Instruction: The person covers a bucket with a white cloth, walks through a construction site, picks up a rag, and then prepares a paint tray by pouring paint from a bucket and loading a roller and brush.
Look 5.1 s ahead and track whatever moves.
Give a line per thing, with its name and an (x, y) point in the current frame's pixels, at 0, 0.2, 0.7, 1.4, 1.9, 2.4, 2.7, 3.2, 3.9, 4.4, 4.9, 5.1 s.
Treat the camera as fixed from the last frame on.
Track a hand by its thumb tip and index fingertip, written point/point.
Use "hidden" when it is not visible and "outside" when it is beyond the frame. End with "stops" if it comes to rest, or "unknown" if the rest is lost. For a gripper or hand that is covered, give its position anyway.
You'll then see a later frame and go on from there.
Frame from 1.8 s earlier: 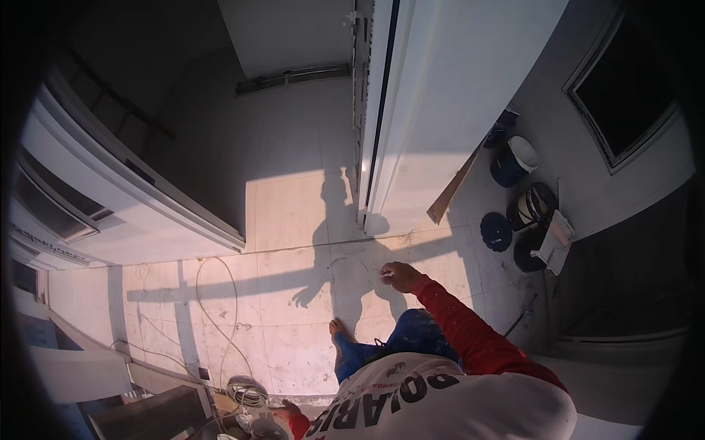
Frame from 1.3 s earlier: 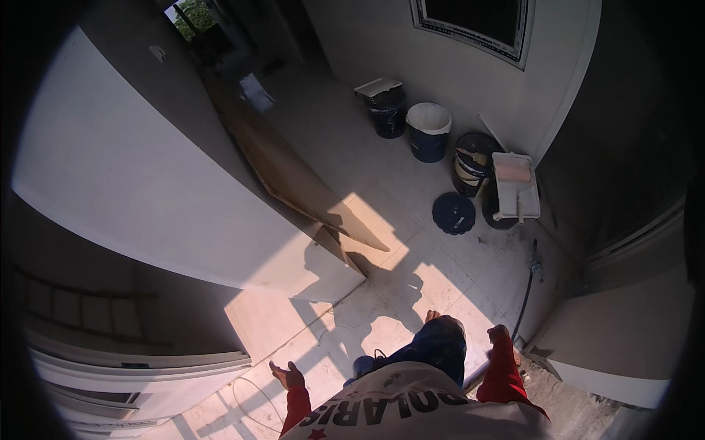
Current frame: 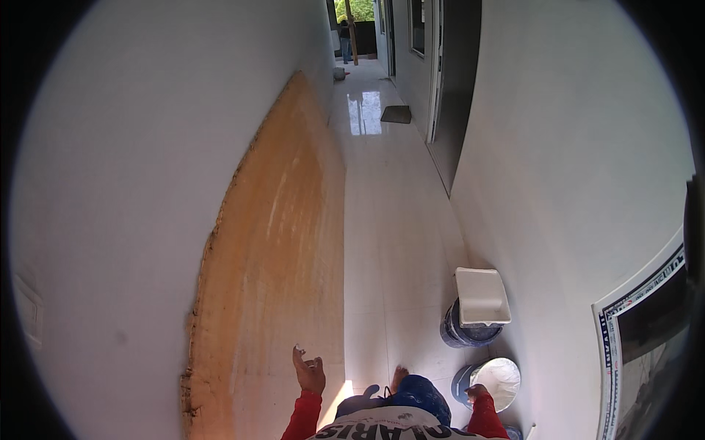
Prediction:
left hand: (308, 364)/(286, 350) (288, 320)/(267, 307) (325, 173)/(313, 164) (310, 173)/(299, 169) (347, 108)/(340, 103) (335, 117)/(326, 117) (340, 99)/(333, 99) (329, 88)/(323, 87) (338, 70)/(334, 69) (344, 67)/(341, 64) stops
right hand: (450, 398)/(450, 396) (412, 306)/(414, 306) (454, 287)/(452, 284) (385, 123)/(386, 125) (421, 160)/(423, 164) (381, 92)/(382, 94) (392, 104)/(392, 105) (371, 89)/(372, 91) (378, 82)/(378, 83) (379, 79)/(380, 80) (374, 74)/(375, 75) (367, 71)/(367, 72)

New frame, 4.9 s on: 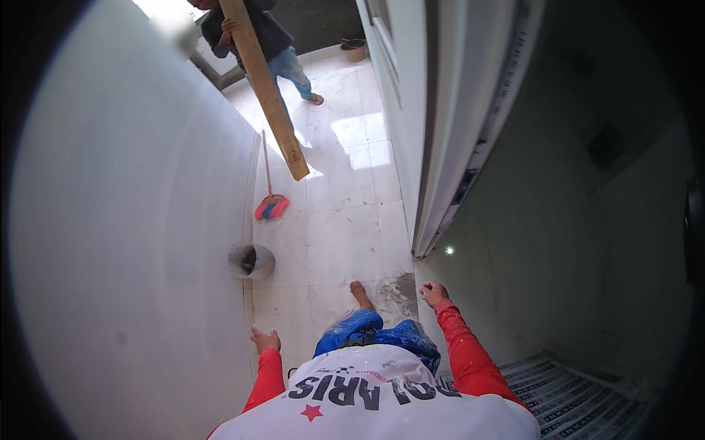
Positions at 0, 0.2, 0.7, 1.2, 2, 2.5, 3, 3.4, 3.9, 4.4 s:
left hand: (269, 332)/(246, 327) (279, 310)/(258, 305) (306, 182)/(292, 180) (286, 98)/(276, 106) (259, 88)/(247, 92) (257, 79)/(247, 85) (246, 55)/(239, 55) (248, 47)/(241, 47) (240, 44)/(229, 48) (232, 65)/(223, 69)
right hand: (416, 290)/(419, 290) (374, 263)/(378, 261) (347, 181)/(349, 185) (334, 98)/(337, 103) (359, 68)/(360, 71) (312, 25)/(312, 27) (327, 35)/(331, 38) (325, 25)/(329, 27) (322, 28)/(326, 32) (306, 27)/(308, 28)

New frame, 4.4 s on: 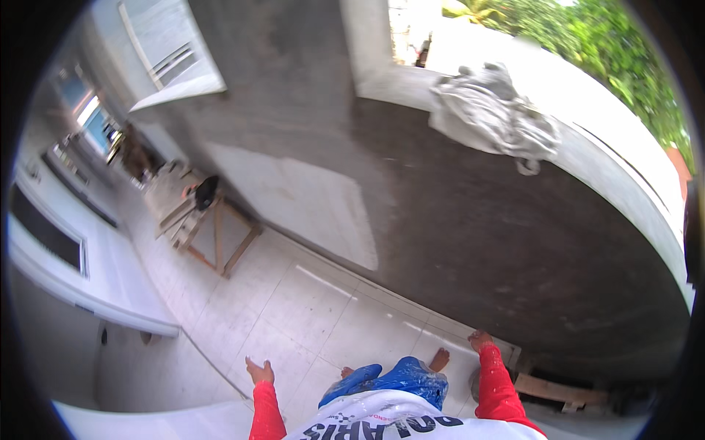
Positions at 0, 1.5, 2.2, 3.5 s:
left hand: (257, 365)/(235, 360) (117, 320)/(110, 318) (79, 237)/(87, 231) (95, 223)/(93, 228)
right hand: (460, 334)/(461, 336) (118, 264)/(121, 263) (114, 206)/(114, 214) (124, 193)/(127, 191)

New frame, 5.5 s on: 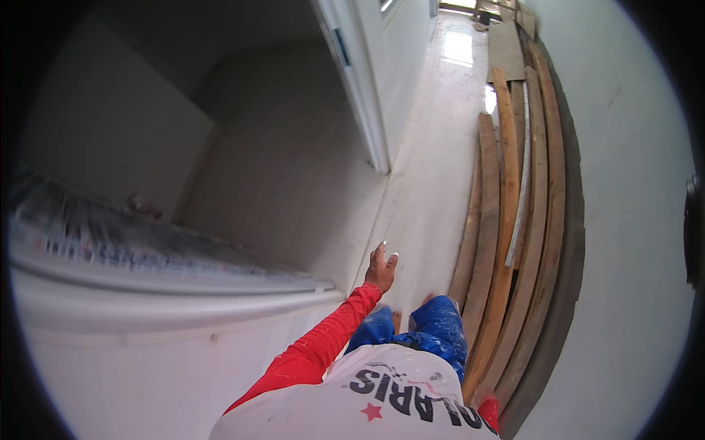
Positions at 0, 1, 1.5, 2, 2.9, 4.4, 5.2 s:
left hand: (394, 254)/(383, 240) (430, 39)/(431, 47) (430, 7)/(432, 14) outside outside outside outside
right hand: (478, 385)/(481, 381) (531, 128)/(535, 136) (500, 31)/(502, 34) (495, 24)/(498, 28) outside outside outside

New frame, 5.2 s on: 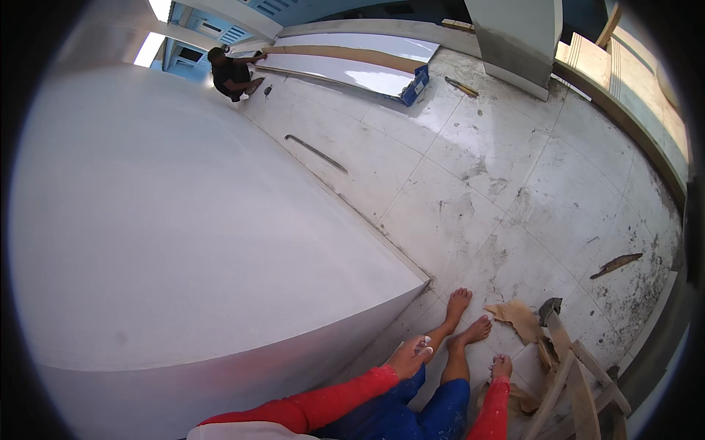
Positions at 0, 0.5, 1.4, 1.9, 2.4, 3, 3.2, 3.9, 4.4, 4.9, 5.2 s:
large crumpled brown paper sheet: (542, 357) (542, 357) (529, 342) (522, 314) (505, 287) (517, 321) (506, 323) (497, 346) (491, 368) (532, 382) (532, 382)
small brown paper piece: (513, 317) (513, 317) (494, 289) (437, 266) (458, 198) (490, 224) (502, 226) (497, 267) (469, 173) (523, 319) (461, 328)
left hand: (430, 349)/(428, 339) (448, 333)/(443, 325) (465, 334)/(464, 312) (470, 282)/(467, 275) (468, 250)/(467, 250) (485, 245)/(481, 252) (490, 242)/(480, 251) (485, 264)/(474, 270) (479, 199)/(471, 208) (497, 326)/(503, 321) (466, 332)/(469, 306)
right hand: (496, 356)/(498, 354) (515, 324)/(527, 316) (497, 301)/(498, 308) (506, 301)/(519, 297) (530, 299)/(533, 296) (489, 289)/(498, 280) (486, 291)/(490, 290) (485, 306)/(487, 311) (483, 351)/(478, 358) (528, 322)/(534, 314) (471, 347)/(471, 331)

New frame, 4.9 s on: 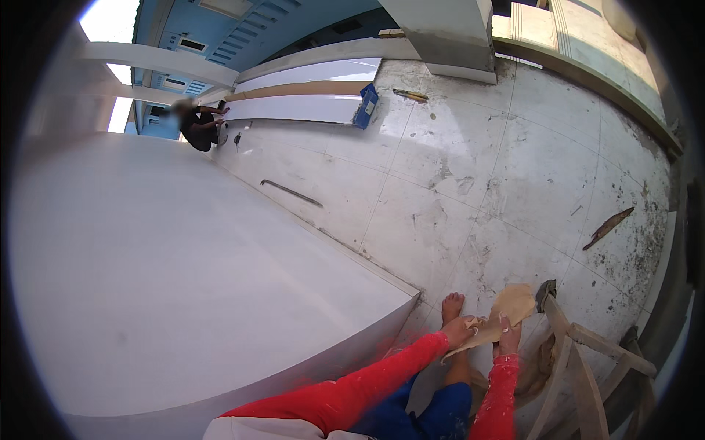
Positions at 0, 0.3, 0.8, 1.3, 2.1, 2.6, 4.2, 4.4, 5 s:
small brown paper piece: (501, 315) (430, 343) (360, 409) outside outside outside hidden hidden hidden
left hand: (474, 329)/(480, 322) (438, 344)/(435, 319) (369, 418)/(364, 393) outside outside outside outside outside outside
right hand: (505, 318)/(511, 307) (441, 358)/(439, 343) (360, 411)/(361, 396) outside outside outside outside outside outside

